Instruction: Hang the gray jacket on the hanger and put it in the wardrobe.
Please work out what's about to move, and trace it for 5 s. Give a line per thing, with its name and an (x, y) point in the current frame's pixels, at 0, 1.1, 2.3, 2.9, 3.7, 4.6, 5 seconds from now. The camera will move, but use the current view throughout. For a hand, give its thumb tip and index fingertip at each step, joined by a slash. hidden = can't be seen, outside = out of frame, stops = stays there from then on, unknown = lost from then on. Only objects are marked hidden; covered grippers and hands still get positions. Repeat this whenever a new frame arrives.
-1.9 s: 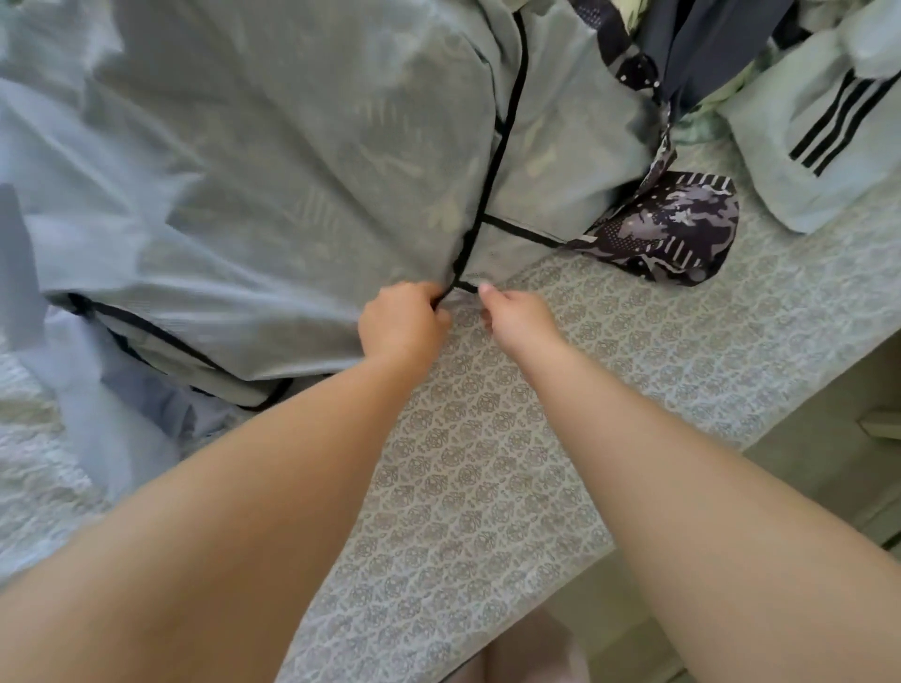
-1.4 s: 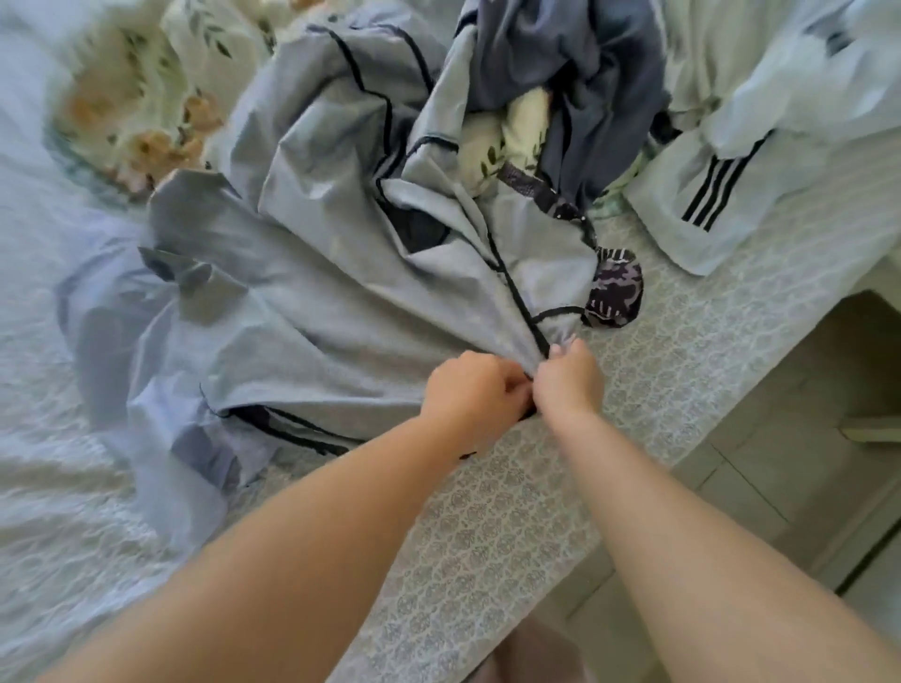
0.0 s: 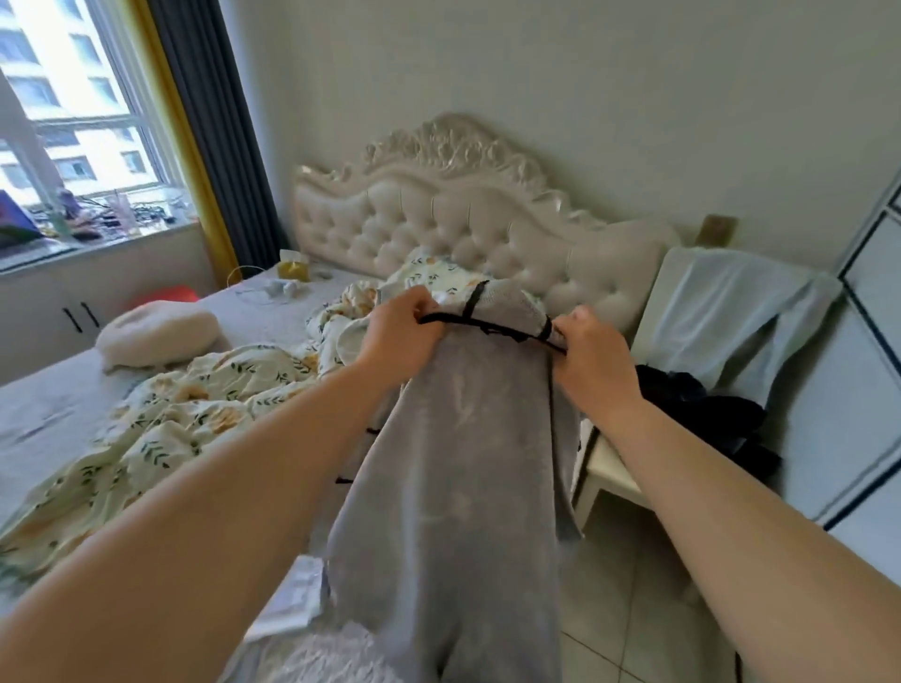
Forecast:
gray jacket with camouflage outer side: (458, 486) (491, 534) (442, 515) (462, 529) (454, 588) (457, 588) (457, 573)
left hand: (441, 319)/(427, 325) (450, 426)/(434, 448) (418, 366)/(420, 313) (397, 440)/(399, 439) (413, 344)/(414, 360) (429, 394)/(443, 407) (377, 421)/(373, 406)
right hand: (562, 349)/(558, 348) (556, 366)/(531, 354) (540, 349)/(540, 359) (593, 334)/(581, 317) (481, 504)/(469, 503) (493, 478)/(499, 482) (489, 408)/(498, 429)

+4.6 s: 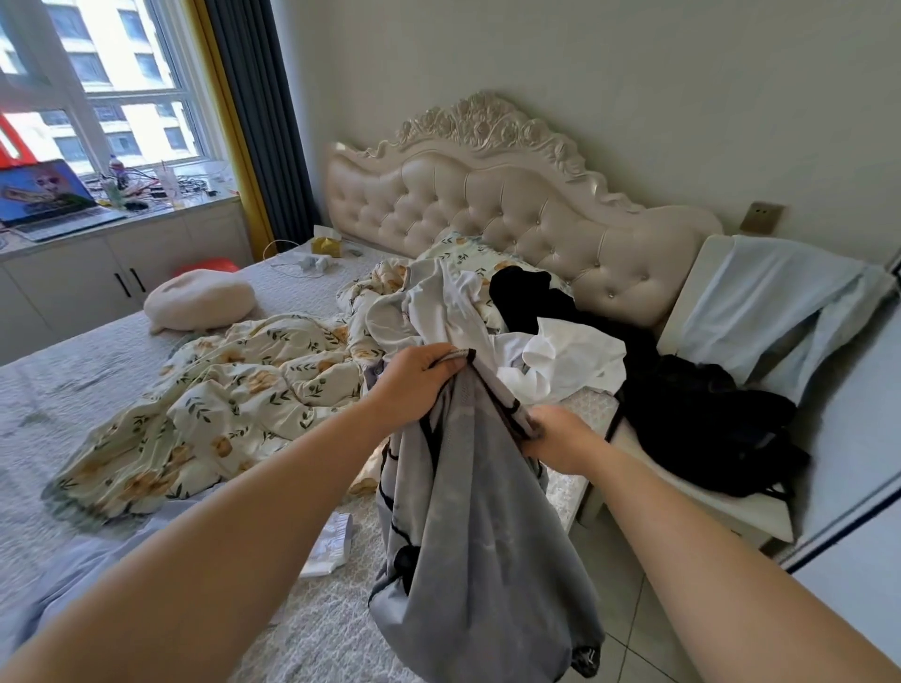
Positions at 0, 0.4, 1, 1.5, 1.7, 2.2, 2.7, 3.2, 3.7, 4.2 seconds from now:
gray jacket with camouflage outer side: (479, 535) (479, 524) (480, 544) (479, 530) (487, 529) (486, 563) (478, 549) (484, 547) (479, 546) (502, 519)
left hand: (461, 357)/(474, 369) (410, 381)/(406, 368) (470, 385)/(481, 383) (439, 385)/(439, 384) (467, 423)/(451, 374) (511, 403)/(487, 416) (491, 384)/(465, 402) (471, 361)/(465, 389) (481, 351)/(466, 377) (479, 353)/(463, 357)
right hand: (516, 443)/(522, 446) (517, 375)/(524, 395) (523, 373)/(509, 384) (560, 336)/(562, 367) (559, 326)/(590, 352) (495, 340)/(516, 366) (520, 443)/(510, 424) (547, 451)/(537, 435) (519, 428)/(523, 404) (620, 324)/(622, 326)

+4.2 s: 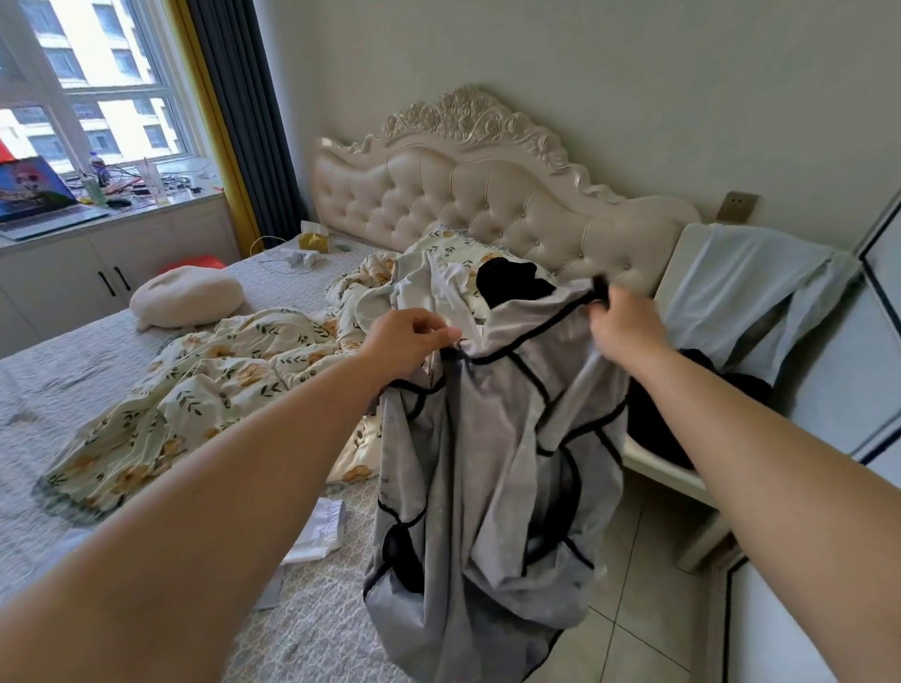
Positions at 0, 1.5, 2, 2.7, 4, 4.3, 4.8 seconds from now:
gray jacket with camouflage outer side: (486, 486) (583, 423) (670, 479) outside hidden hidden hidden
left hand: (461, 331)/(447, 335) (545, 221)/(568, 194) (764, 240)/(748, 190) outside unknown
right hand: (593, 301)/(597, 304) (680, 236)/(701, 166) (722, 265)/(700, 252) outside unknown

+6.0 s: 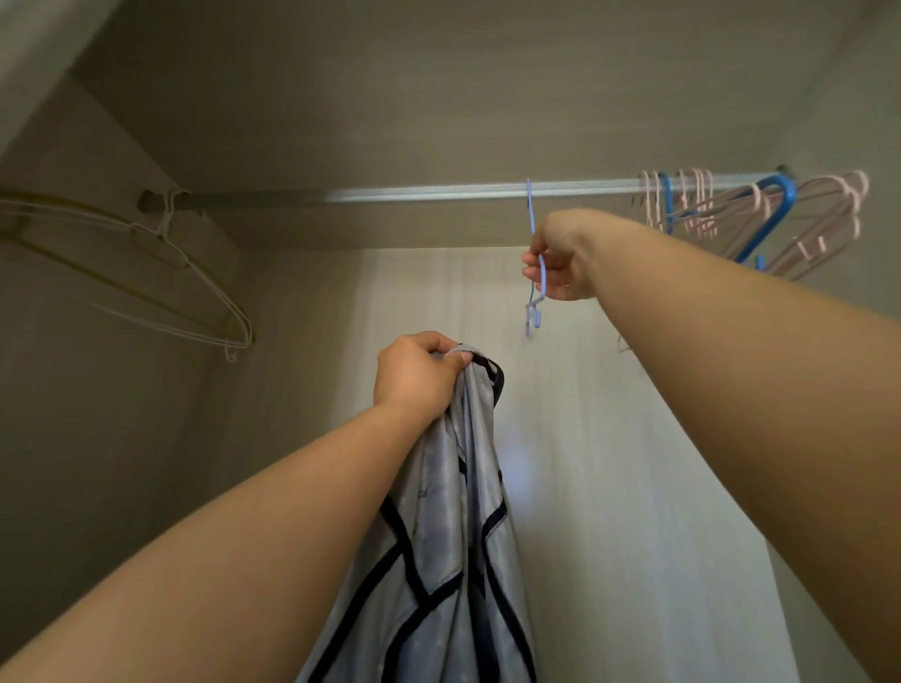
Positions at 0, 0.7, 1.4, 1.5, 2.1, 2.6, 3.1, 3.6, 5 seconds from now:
gray jacket with camouflage outer side: (443, 542) (461, 564) outside outside outside outside outside outside outside
light purple wire hanger: (535, 275) (547, 262) (517, 533) (510, 582) outside outside outside outside outside
left hand: (465, 344)/(463, 353) (480, 391)/(480, 398) (472, 558)/(489, 582) (459, 580)/(482, 602) outside outside outside outside outside
right hand: (539, 251)/(528, 255) (580, 264)/(574, 246) (653, 624)/(629, 636) outside outside outside outside outside outside

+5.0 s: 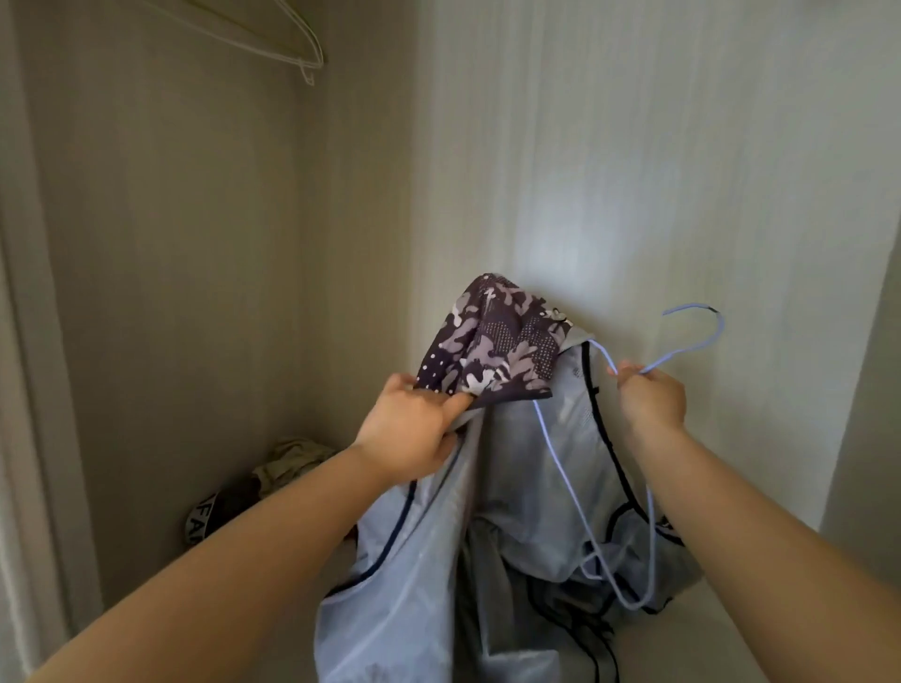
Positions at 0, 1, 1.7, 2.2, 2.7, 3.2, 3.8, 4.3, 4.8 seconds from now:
gray jacket with camouflage outer side: (486, 500) (536, 472) (526, 478) (525, 502) (520, 521) (498, 530) (483, 518) (472, 523) (474, 529)
light purple wire hanger: (598, 430) (646, 389) (620, 377) (601, 386) (576, 396) (521, 344) (492, 393) (491, 380) (479, 377)
left hand: (450, 430)/(459, 397) (438, 422)/(433, 411) (504, 318)/(508, 308) (556, 330)/(546, 305) (562, 341)/(554, 337) (489, 309)/(484, 317) (461, 340)/(448, 340) (442, 341)/(450, 339) (444, 343)/(435, 346)
right hand: (621, 362)/(607, 363) (672, 321)/(662, 320) (634, 316)/(620, 319) (614, 332)/(600, 347) (588, 326)/(575, 347) (623, 418)/(638, 437) (622, 408)/(656, 432) (551, 351)/(548, 342) (591, 411)/(588, 372)

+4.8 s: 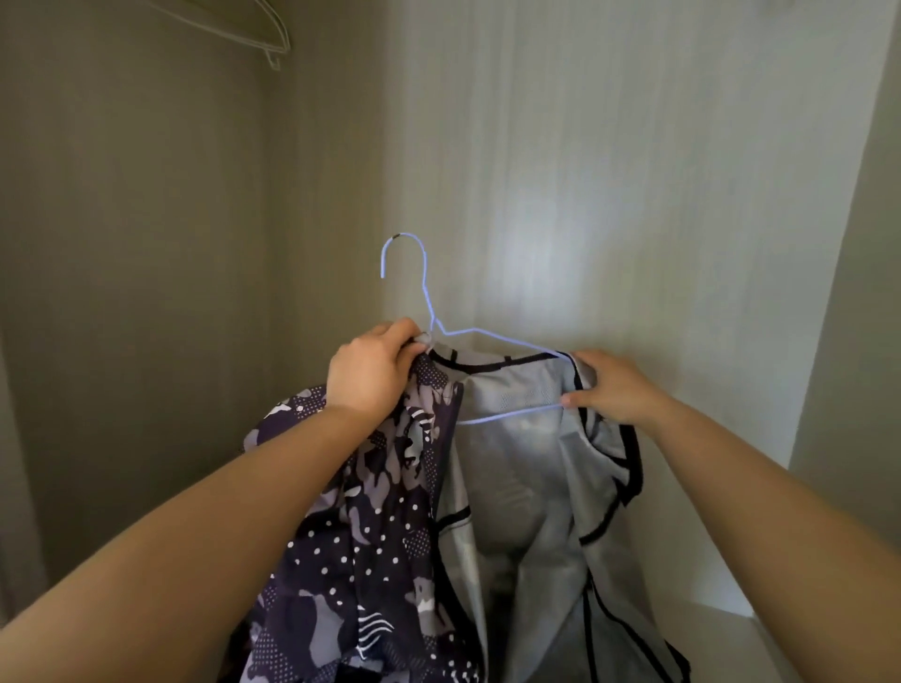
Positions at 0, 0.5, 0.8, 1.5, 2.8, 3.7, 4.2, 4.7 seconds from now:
gray jacket with camouflage outer side: (450, 521) (464, 527) (465, 523) (497, 431) (488, 415) (469, 417) (458, 403) (485, 401)
light purple wire hanger: (453, 369) (472, 401) (457, 383) (520, 259) (451, 242) (437, 249) (439, 244) (462, 250)
left hand: (418, 336)/(408, 339) (437, 367)/(441, 355) (427, 358)/(419, 361) (413, 245)/(419, 263) (389, 235)/(388, 257) (392, 254)/(395, 267) (381, 247)/(391, 250) (399, 242)/(400, 238)
right hand: (564, 401)/(561, 363) (532, 342)/(513, 330) (495, 387)/(497, 354) (585, 226)/(603, 227) (555, 344)/(611, 264) (469, 320)/(447, 280) (505, 228)/(520, 249) (545, 185)/(598, 193)

